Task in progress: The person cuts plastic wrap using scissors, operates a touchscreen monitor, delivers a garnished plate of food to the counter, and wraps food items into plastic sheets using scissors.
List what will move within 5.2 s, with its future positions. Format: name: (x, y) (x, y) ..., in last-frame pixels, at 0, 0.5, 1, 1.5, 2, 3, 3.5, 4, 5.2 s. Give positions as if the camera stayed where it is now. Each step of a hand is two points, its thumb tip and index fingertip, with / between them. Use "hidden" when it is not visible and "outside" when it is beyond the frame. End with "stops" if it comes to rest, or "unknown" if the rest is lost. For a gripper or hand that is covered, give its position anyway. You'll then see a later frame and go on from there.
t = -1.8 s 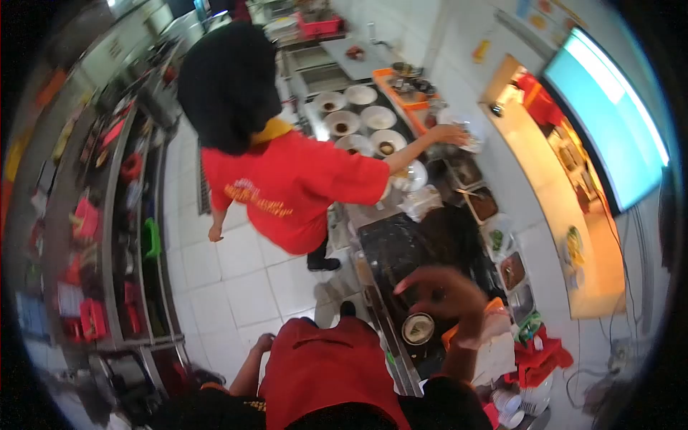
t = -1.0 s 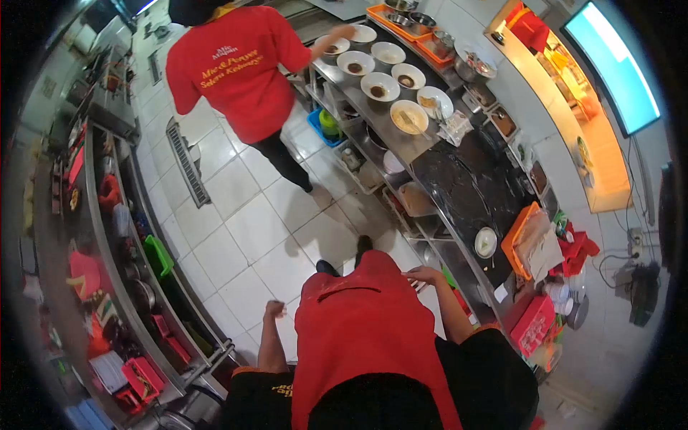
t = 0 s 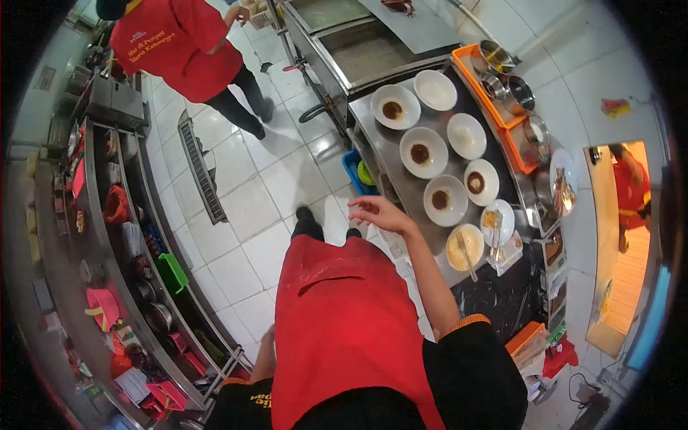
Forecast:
large flat metal lid with handle: (414, 19) (414, 19) (393, 8) outside outside outside outside hidden hidden
brown cloth: (398, 5) (398, 5) (394, 5) outside outside outside outside hidden hidden
left hand: (279, 321)/(281, 322) (250, 178)/(254, 180) (206, 155)/(208, 159) (227, 126)/(229, 130) (235, 126)/(237, 132) (240, 100)/(239, 104) (196, 95)/(197, 98) (182, 100)/(182, 103) (205, 58)/(206, 62)
right hand: (357, 213)/(350, 206) (352, 24)/(358, 26) outside outside outside outside outside unknown

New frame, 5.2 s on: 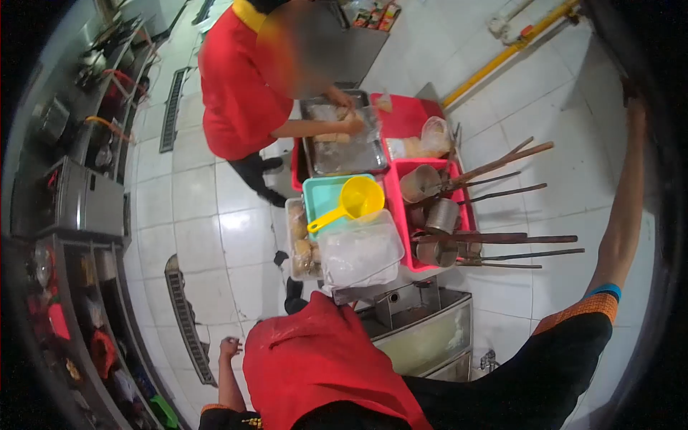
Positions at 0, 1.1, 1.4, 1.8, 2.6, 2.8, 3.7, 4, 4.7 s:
brown cloth: (630, 89) hidden hidden (403, 335) (261, 366) (290, 374) outside outside outside

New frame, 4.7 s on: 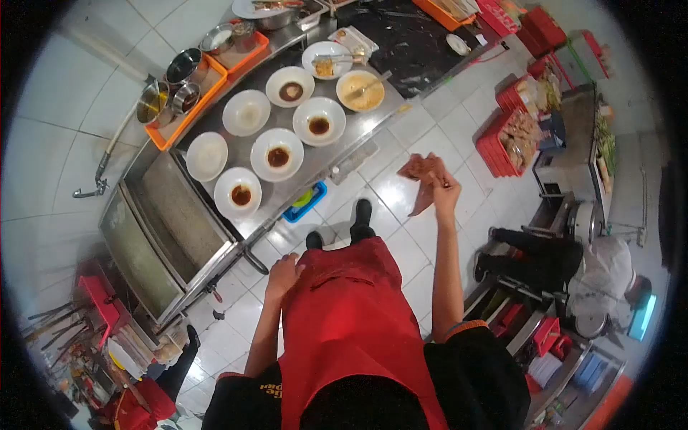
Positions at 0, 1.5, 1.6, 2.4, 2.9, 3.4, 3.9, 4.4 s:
brown cloth: (420, 177) (371, 20) stops
red plastic container lid: hidden outside outside outside outside outside outside (518, 6)
left hand: (304, 265)/(298, 257) (385, 192)/(380, 198) (400, 176)/(395, 182) (510, 3)/(507, 1) (499, 3)/(497, 2) (504, 4)/(502, 3) outside outside
right hand: (430, 173)/(434, 168) (467, 103)/(461, 102) (474, 92)/(469, 92) (527, 58)/(525, 60) (521, 2)/(519, 0) outside outside (525, 5)/(522, 3)

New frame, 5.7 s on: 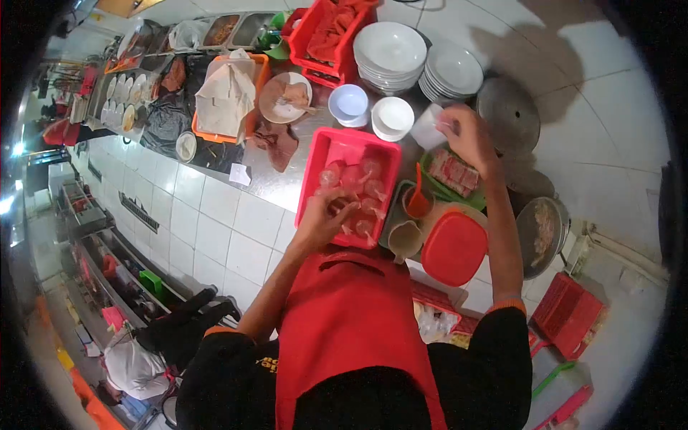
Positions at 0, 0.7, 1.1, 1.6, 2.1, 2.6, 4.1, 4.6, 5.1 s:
stack of translucent white plastic bags: (430, 126) (289, 163) (276, 172) (446, 211) (424, 298) (329, 336) (318, 320) (293, 358) (180, 310)
clear plastic wrapper: (430, 126) (289, 163) (282, 173) (302, 154) (371, 213) (360, 308) (364, 377) hidden hidden
left hand: (359, 207)/(357, 203) (263, 146)/(281, 141) (250, 150)/(263, 150) (267, 136)/(282, 135) (366, 188)/(369, 181) (373, 313)/(369, 308) (354, 373)/(358, 374) (322, 363)/(324, 358) (192, 323)/(198, 308)
right hand: (439, 125)/(443, 116) (345, 169)/(345, 149) (310, 182)/(313, 171) (476, 268)/(480, 243) (444, 329)/(456, 297) (335, 363)/(349, 353) (291, 310)/(295, 307) (283, 346)/(280, 344) (163, 312)/(159, 311)

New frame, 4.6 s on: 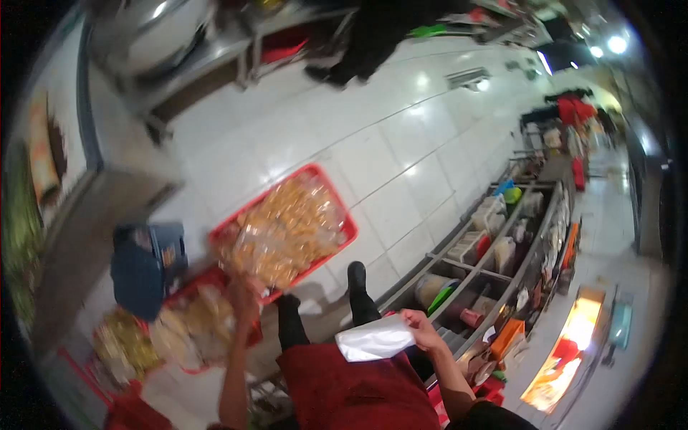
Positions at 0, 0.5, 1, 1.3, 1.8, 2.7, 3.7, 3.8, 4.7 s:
stack of translucent white plastic bags: (374, 339) (530, 262) (569, 187) (570, 154) (564, 120) (554, 70) (566, 68) (568, 70) (567, 77)
left hand: (254, 284)/(257, 282) (519, 247)/(504, 249) (574, 183)/(565, 182) (577, 149)/(574, 150) (576, 115)/(573, 114) (551, 58)/(550, 58) (566, 68)/(566, 67) stops
right hand: (398, 330)/(400, 326) (558, 267)/(561, 263) (579, 205)/(579, 204) (574, 175)/(571, 171) (558, 126)/(556, 125) (562, 80)/(561, 80) (570, 69)/(569, 69) (572, 71)/(572, 71) (574, 81)/(573, 82)

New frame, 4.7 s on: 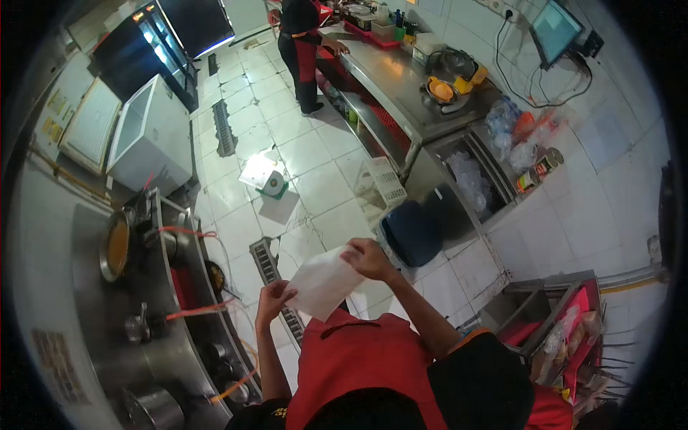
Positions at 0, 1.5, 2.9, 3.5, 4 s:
stack of translucent white plastic bags: (324, 283) (344, 42) (372, 69) stops
black-handled scissors: hidden hidden (394, 73) (397, 79) (385, 87)
left hand: (296, 292)/(293, 286) (340, 37)/(340, 39) (378, 66)/(384, 70) (377, 74)/(376, 83) (382, 77)/(382, 80)
right hand: (346, 256)/(348, 254) (392, 19)/(394, 23) (379, 69)/(384, 74) (388, 75)/(391, 80) (376, 82)/(374, 89)

